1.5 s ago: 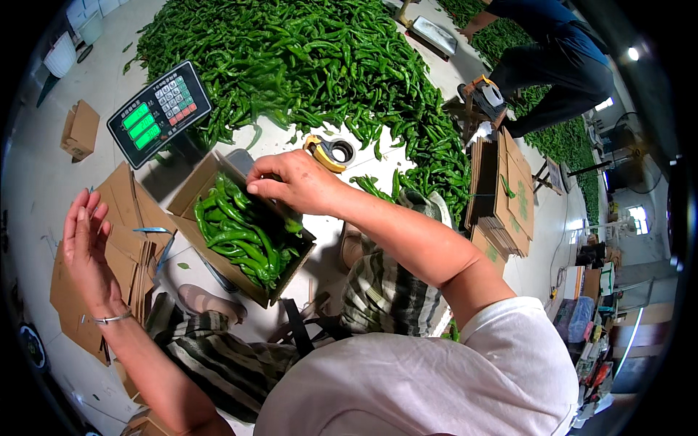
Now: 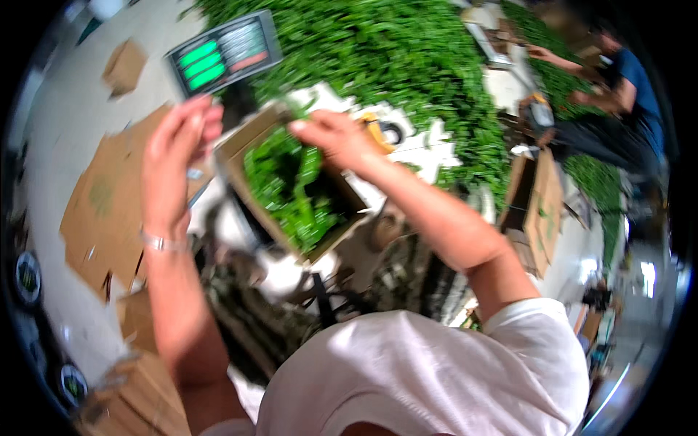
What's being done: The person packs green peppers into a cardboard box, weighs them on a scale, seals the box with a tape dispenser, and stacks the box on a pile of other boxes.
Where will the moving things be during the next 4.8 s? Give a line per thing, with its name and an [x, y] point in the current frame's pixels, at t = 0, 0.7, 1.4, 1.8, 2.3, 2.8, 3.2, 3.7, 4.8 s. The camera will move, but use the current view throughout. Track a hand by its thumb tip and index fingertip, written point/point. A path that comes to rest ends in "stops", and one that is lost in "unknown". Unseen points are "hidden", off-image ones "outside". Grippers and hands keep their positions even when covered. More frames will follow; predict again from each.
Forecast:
small bunch of green peppers: [309, 158] [336, 174] hidden hidden hidden hidden hidden hidden hidden
plump green pepper: hidden hidden hidden [302, 186] [306, 179] [267, 181] hidden hidden hidden
left hand: [199, 115]/[208, 103] [333, 194]/[329, 185] [335, 205]/[315, 202] [289, 203]/[296, 184] [296, 200]/[301, 169] [263, 172]/[260, 167] [269, 166]/[261, 142] [308, 220]/[324, 198] [293, 226]/[298, 194]
right hand: [292, 127]/[317, 145] [324, 88]/[329, 63] [392, 53]/[377, 61] [354, 112]/[347, 123] [321, 189]/[322, 175] [380, 87]/[370, 87] [396, 88]/[387, 82] [370, 101]/[366, 95] [380, 97]/[375, 94]

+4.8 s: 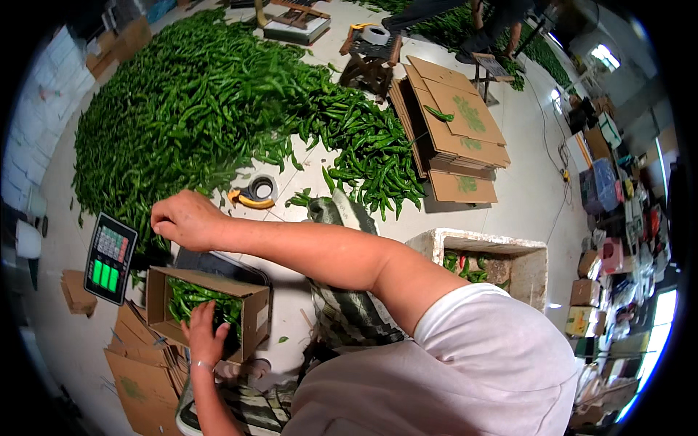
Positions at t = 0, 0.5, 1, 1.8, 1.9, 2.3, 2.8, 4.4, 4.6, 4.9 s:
left hand: [225, 329]/[212, 305] [174, 412]/[166, 409] [176, 414]/[169, 411] [189, 432]/[190, 430] [187, 426]/[188, 425] [220, 417]/[222, 421] [148, 379]/[150, 376] [147, 328]/[140, 327] stops
right hand: [160, 230]/[161, 226] [169, 172]/[167, 184] [196, 146]/[190, 161] [204, 148]/[199, 150] [218, 134]/[210, 134] [234, 123]/[222, 128] [201, 134]/[192, 141] [328, 207]/[328, 198] [331, 213]/[333, 204] [323, 190]/[333, 185]

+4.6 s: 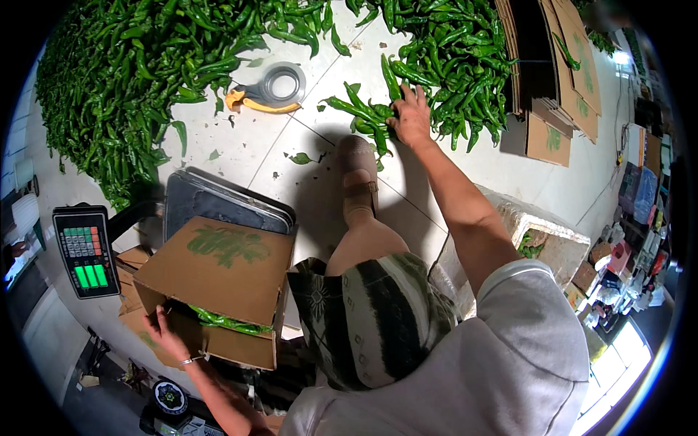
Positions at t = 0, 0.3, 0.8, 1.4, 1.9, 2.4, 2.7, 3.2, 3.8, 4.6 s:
open cardboard box of peppers: [216, 288] [216, 283] [215, 288] [216, 289] [217, 287] [220, 294] [206, 307] [216, 308] stops
handful of green peppers: [395, 83] [393, 75] [364, 107] [362, 101] [360, 101] [427, 86] [414, 150] [175, 353] [141, 337] [172, 341]
left hand: [155, 308]/[147, 303] [153, 312]/[147, 305] [154, 316]/[149, 310] [156, 316]/[148, 310] [155, 313]/[147, 307] [159, 303]/[152, 298] [147, 299]/[136, 297] [140, 348]/[138, 332] [141, 362]/[136, 345] [142, 356]/[137, 338]
right hand: [393, 121]/[398, 109] [388, 87]/[404, 83] [369, 119]/[379, 102] [360, 120]/[372, 91] [366, 117]/[370, 88] [434, 80]/[418, 54] [483, 195]/outside [179, 367]/[150, 319] [159, 354]/[134, 303] [192, 357]/[165, 303]

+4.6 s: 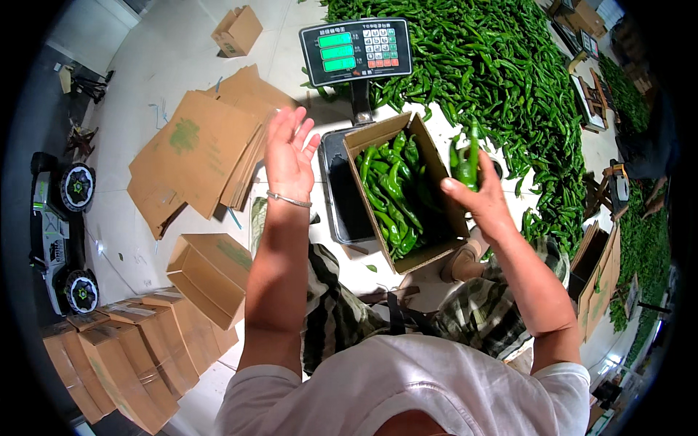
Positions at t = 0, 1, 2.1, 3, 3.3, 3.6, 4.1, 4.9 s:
handful of green peppers: [466, 161] [529, 192] hidden hidden hidden hidden hidden hidden
left hand: [288, 115]/[288, 109] [317, 212]/[320, 203] [374, 226]/[396, 217] [393, 207]/[405, 172] [410, 207]/[407, 154] [401, 211]/[399, 158] [400, 251]/[422, 210] [412, 140]/[405, 127]
right hand: [445, 181]/[462, 152] [530, 164]/[523, 176] [601, 138]/[596, 137] [612, 149]/[605, 148] [611, 152]/[606, 145] [610, 146]/[605, 144] [606, 146]/[598, 138] [605, 158]/[598, 145]

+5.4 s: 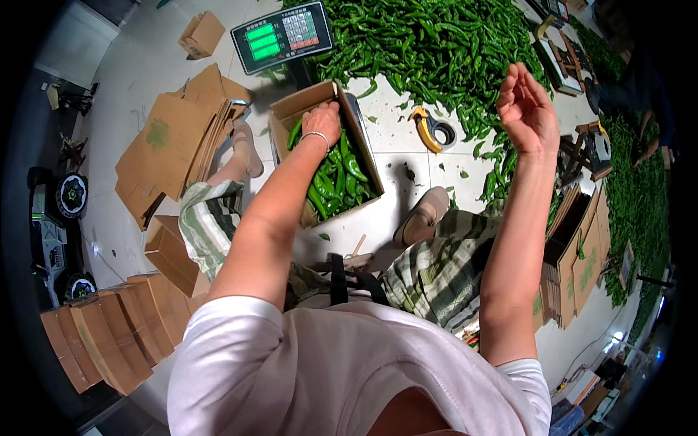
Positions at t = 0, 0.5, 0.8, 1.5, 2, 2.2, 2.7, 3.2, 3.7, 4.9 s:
open cardboard box of peppers: [325, 155] [325, 155] [325, 155] [317, 157] [326, 153] [328, 151] [328, 151] [328, 151] [331, 153] [340, 147]
left hand: [334, 119]/[335, 110] [322, 116]/[316, 106] [325, 202]/[340, 162] [269, 125]/[267, 114] [282, 138]/[272, 132] [246, 139]/[236, 135] [242, 141]/[237, 135] [261, 127]/[259, 117] [280, 143]/[268, 120] [288, 140]/[276, 117]
right hand: [529, 77]/[517, 64] [517, 76]/[508, 69] [512, 80]/[503, 71] [372, 183]/[403, 153] [366, 176]/[398, 162] [414, 173]/[425, 161] [411, 193]/[409, 187] [399, 200]/[404, 208] [342, 221]/[350, 216] [392, 165]/[396, 164]

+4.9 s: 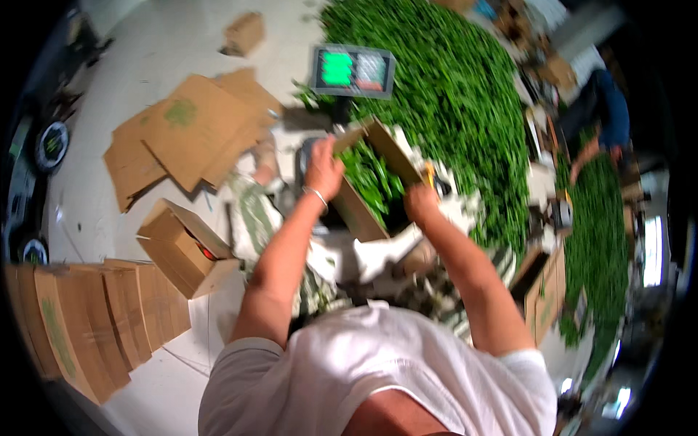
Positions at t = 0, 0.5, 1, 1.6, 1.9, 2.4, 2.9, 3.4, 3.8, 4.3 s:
open cardboard box of peppers: [373, 180] [375, 182] [373, 181] [366, 183] [367, 183] [357, 177] [357, 185] [365, 184] [371, 183] [373, 184]
light green pepper: hidden [423, 184] [406, 177] [358, 148] hidden hidden hidden hidden hidden hidden
left hand: [336, 161]/[331, 137] [332, 160]/[324, 136] [332, 161]/[325, 137] [332, 164]/[324, 138] [330, 164]/[325, 138] [317, 159]/[317, 133] [334, 171]/[335, 167] [353, 174]/[348, 165] [354, 192]/[349, 190] [356, 189]/[350, 180]
right hand: [411, 204]/[413, 204] [441, 193]/[444, 191] [418, 192]/[422, 193] [362, 153]/[362, 141] [395, 183]/[396, 169] [380, 228]/[387, 212] [355, 211]/[358, 191] [358, 213]/[358, 190] [366, 219]/[364, 199] [368, 211]/[363, 189]

